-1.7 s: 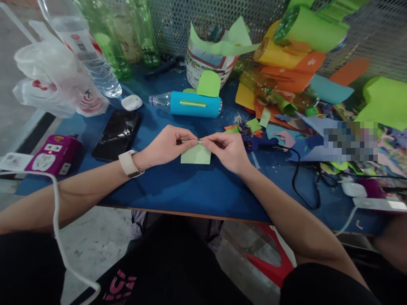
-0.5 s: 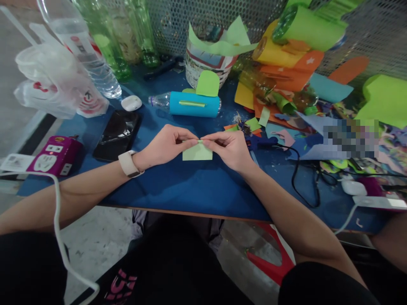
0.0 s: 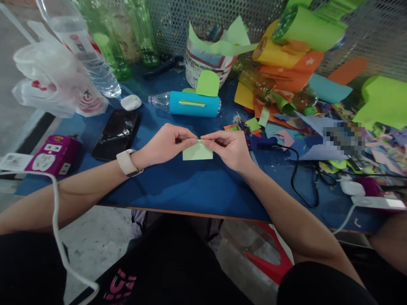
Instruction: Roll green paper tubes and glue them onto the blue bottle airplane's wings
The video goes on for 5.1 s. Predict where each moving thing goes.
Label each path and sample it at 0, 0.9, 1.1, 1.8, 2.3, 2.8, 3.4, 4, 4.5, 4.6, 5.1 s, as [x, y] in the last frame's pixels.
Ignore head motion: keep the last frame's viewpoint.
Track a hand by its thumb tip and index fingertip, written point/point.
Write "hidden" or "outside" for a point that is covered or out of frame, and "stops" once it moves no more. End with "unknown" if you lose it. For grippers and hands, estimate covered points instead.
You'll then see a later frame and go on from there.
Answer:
light green paper piece: [198, 150] [198, 151] [197, 151] [196, 149] [201, 149] [202, 150] [205, 163] [204, 154] [205, 152] [204, 150] [207, 149]
left hand: [199, 140]/[198, 145] [201, 143]/[200, 146] [200, 143]/[199, 144] [199, 143]/[199, 142] [206, 144]/[204, 140] [206, 149]/[209, 139] [210, 163]/[213, 156] [214, 155]/[209, 145] [215, 152]/[209, 139] [215, 151]/[209, 138] [215, 153]/[211, 143]
right hand: [201, 141]/[200, 139] [200, 143]/[200, 141] [199, 143]/[198, 141] [196, 147]/[197, 144] [202, 143]/[200, 142] [203, 144]/[202, 146] [206, 155]/[202, 157] [203, 145]/[204, 143] [204, 144]/[204, 134] [203, 144]/[205, 134] [205, 144]/[208, 137]

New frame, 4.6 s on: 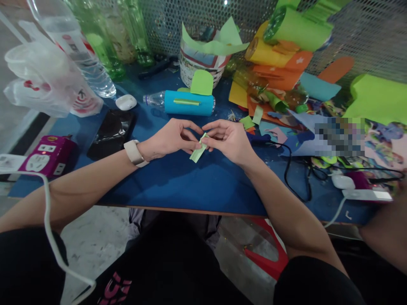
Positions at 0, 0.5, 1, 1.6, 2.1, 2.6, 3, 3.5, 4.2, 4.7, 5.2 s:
light green paper piece: [200, 148] [202, 147] [201, 142] [201, 139] [198, 131] [198, 130] [198, 132] [198, 132] [198, 133] stops
dark blue hot glue gun: [251, 136] [251, 136] [251, 136] [259, 118] [258, 107] [238, 129] [228, 139] [225, 143] [227, 140] [233, 134] [236, 130]
left hand: [210, 149]/[204, 136] [210, 150]/[206, 141] [209, 146]/[203, 137] [207, 145]/[201, 136] [207, 134]/[197, 129] [208, 132]/[198, 129] [208, 133]/[198, 131] [208, 133]/[198, 131] [209, 136]/[200, 132] [209, 137]/[200, 133] [209, 140]/[201, 135]
right hand: [198, 142]/[200, 133] [199, 141]/[203, 135] [254, 142]/[251, 130] [256, 131]/[255, 120] [250, 111]/[249, 129] [242, 138]/[234, 146] [225, 151]/[228, 157] [222, 155]/[227, 156] [222, 149]/[232, 157] [226, 143]/[235, 156] [228, 138]/[238, 152]

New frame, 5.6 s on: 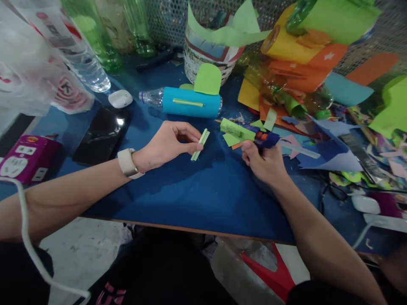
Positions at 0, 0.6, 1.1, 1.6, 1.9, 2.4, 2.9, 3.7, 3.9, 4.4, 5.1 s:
light green paper piece: [200, 145] [198, 141] [199, 145] [196, 134] [198, 136] [201, 139] stops
dark blue hot glue gun: [252, 136] [256, 142] [256, 145] [258, 151] stops
left hand: [210, 152]/[202, 143] [211, 151]/[198, 139] [210, 156]/[200, 141] [207, 146]/[195, 132] [209, 146]/[200, 130] [213, 147]/[205, 142] [210, 144]/[206, 143] stops
right hand: [241, 139]/[248, 157] [264, 149]/[256, 139] [217, 134]/[211, 120] [184, 152]/[200, 142] [199, 145]/[207, 138] [202, 146]/[210, 137] [205, 144]/[213, 139] [203, 147]/[205, 141] [203, 146]/[207, 142] stops

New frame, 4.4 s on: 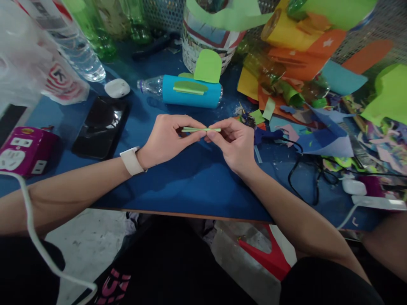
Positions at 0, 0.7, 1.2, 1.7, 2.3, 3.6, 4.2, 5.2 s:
light green paper piece: [202, 130] [204, 128] [209, 125] [210, 128] [210, 128] [205, 127] stops
left hand: [212, 132]/[208, 134] [211, 131]/[206, 134] [211, 128]/[205, 129] [213, 132]/[210, 130] [212, 131]/[211, 129] [211, 130]/[206, 111] [214, 132]/[209, 115] [213, 130]/[206, 119]
right hand: [206, 132]/[209, 131] [206, 130]/[207, 129] [214, 126]/[213, 124] [211, 128]/[209, 126] [210, 129]/[211, 126] [207, 131]/[210, 127] stops

